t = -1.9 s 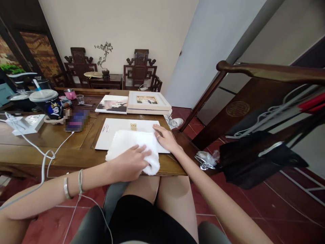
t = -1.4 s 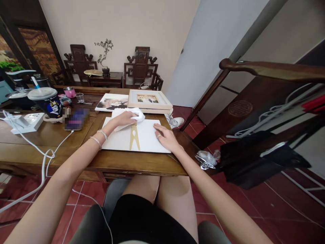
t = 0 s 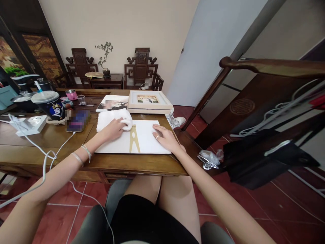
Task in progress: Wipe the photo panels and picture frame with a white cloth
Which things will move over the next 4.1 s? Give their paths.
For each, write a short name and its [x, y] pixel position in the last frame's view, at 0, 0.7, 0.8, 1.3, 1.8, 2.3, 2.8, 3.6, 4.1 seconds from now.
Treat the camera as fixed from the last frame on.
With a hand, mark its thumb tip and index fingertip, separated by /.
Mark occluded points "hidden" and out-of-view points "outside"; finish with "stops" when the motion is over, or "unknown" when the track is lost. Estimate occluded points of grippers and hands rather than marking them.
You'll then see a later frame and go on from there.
white cloth: hidden [108, 130] [108, 123] [99, 140] [102, 130] [101, 129] [101, 148] [133, 120] [119, 120]

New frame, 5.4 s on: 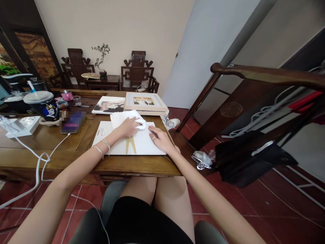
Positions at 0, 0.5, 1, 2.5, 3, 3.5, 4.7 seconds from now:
white cloth: [127, 120] [133, 148] [131, 121] [142, 137] [129, 125] hidden [130, 124]
left hand: [137, 129]/[141, 128] [144, 166]/[144, 162] [140, 127]/[143, 127] [153, 152]/[156, 147] [140, 134]/[142, 134] unknown
right hand: [151, 134]/[146, 128] [152, 134]/[146, 128] [151, 134]/[146, 129] [161, 124]/[154, 121] [151, 135]/[145, 130] stops

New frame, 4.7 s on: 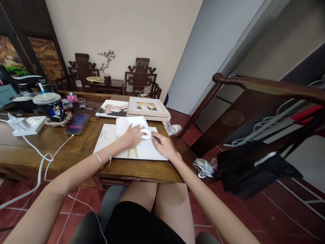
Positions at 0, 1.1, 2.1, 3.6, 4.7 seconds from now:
white cloth: [133, 127] [129, 131] [119, 124] [105, 145] [104, 150]
left hand: [144, 138]/[145, 137] [139, 144]/[143, 143] [133, 129]/[132, 128] [114, 164]/[117, 165] [111, 167]/[114, 168]

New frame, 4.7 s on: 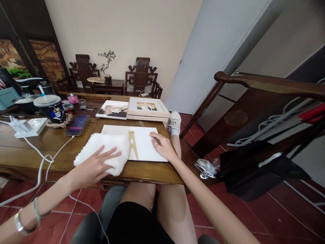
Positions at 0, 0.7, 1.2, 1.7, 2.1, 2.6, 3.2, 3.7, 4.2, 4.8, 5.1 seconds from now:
white cloth: [104, 151] [107, 128] [105, 140] [105, 152] [108, 129] [107, 145] [109, 125] [126, 145] [131, 125] [139, 147] [142, 129]
left hand: [110, 168]/[113, 169] [118, 137]/[119, 137] [117, 155]/[118, 156] [115, 170]/[117, 172] [122, 139]/[122, 138] [119, 162]/[122, 162] [123, 132]/[122, 132] [139, 163]/[140, 163] [142, 135]/[143, 136] [151, 162]/[149, 163] [150, 141]/[151, 141]
right hand: [153, 140]/[148, 135] [153, 140]/[147, 135] [152, 140]/[147, 135] [152, 140]/[147, 135] [153, 140]/[147, 135] [152, 140]/[147, 136] [152, 140]/[147, 136] [152, 140]/[147, 135] [153, 140]/[147, 135] [157, 134]/[153, 131] [160, 131]/[157, 128]

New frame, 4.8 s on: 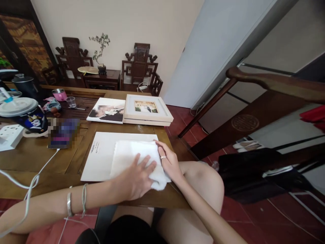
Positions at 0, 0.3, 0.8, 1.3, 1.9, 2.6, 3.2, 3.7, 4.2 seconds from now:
white cloth: [138, 163] [141, 138] [143, 151] [136, 155] [131, 139] [140, 164] [139, 159] [108, 143] [87, 164]
left hand: [152, 186]/[150, 183] [150, 155]/[151, 152] [154, 169]/[154, 168] [146, 172]/[150, 171] [144, 153]/[146, 151] [153, 185]/[152, 186] [154, 177]/[152, 174] [120, 155]/[124, 155] [101, 186]/[93, 192]
right hand: [160, 148]/[154, 142] [163, 145]/[159, 139] [165, 143]/[159, 138] [161, 147]/[156, 139] [155, 154]/[151, 141] [165, 145]/[156, 139] [161, 151]/[155, 142] [151, 159]/[146, 146] [130, 189]/[124, 162]

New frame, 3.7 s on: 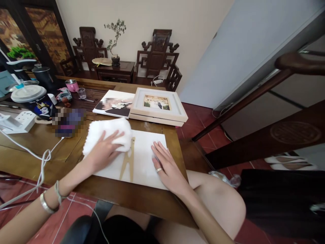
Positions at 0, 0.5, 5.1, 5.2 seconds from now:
white cloth: [108, 137] [84, 155] [87, 166] [87, 166]
black photo panel with white back and gold stand: [128, 157] [128, 157] hidden [81, 134]
white-edged wedding photo panel: [115, 104] [115, 104] [110, 94] [110, 94]
left hand: [119, 150]/[124, 151] [95, 179]/[87, 183] unknown
right hand: [153, 159]/[149, 145] [124, 188]/[121, 159] [113, 99]/[113, 98] [112, 97]/[114, 97]

